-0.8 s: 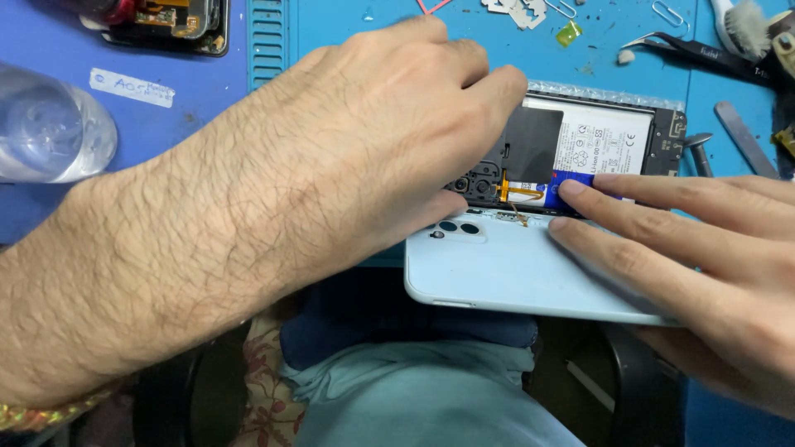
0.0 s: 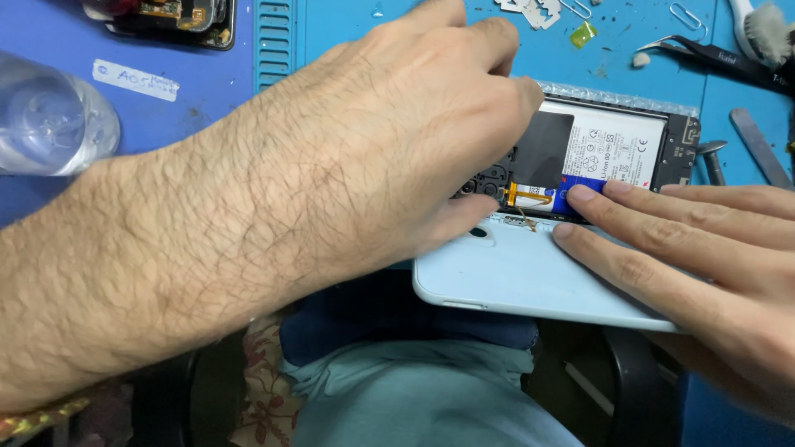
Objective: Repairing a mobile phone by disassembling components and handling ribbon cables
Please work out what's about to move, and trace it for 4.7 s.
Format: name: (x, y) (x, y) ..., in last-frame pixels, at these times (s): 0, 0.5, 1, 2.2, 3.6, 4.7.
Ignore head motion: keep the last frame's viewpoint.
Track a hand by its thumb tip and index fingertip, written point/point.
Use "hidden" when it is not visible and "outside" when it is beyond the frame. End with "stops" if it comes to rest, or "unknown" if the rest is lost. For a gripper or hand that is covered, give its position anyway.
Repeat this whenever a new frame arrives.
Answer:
light blue phone back cover: (554, 272) (563, 271) (573, 269) (556, 268) (555, 264) (552, 272)
left hand: (484, 202)/(485, 124) (493, 207)/(468, 147) (503, 213)/(492, 156) (459, 207)/(437, 121) (357, 136)/(445, 96) (456, 211)/(523, 19)

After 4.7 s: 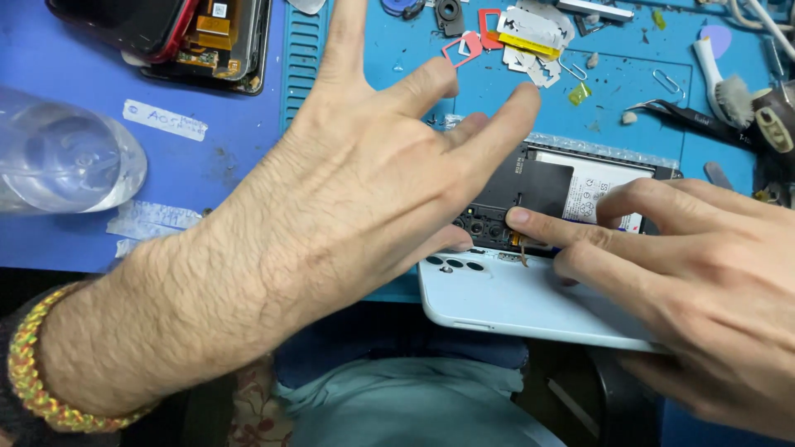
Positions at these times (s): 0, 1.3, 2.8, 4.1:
light blue phone back cover: (549, 300) (590, 313) (482, 313) (497, 312)
dark precision screwdriver with silver cap: hidden (775, 258) (418, 93) (430, 82)
left hand: (460, 241)/(530, 76) (500, 303)/(509, 263) (432, 281)/(444, 302) (449, 283)/(456, 307)
right hand: (623, 325)/(572, 273) outside (455, 78)/(460, 85) (466, 90)/(468, 91)

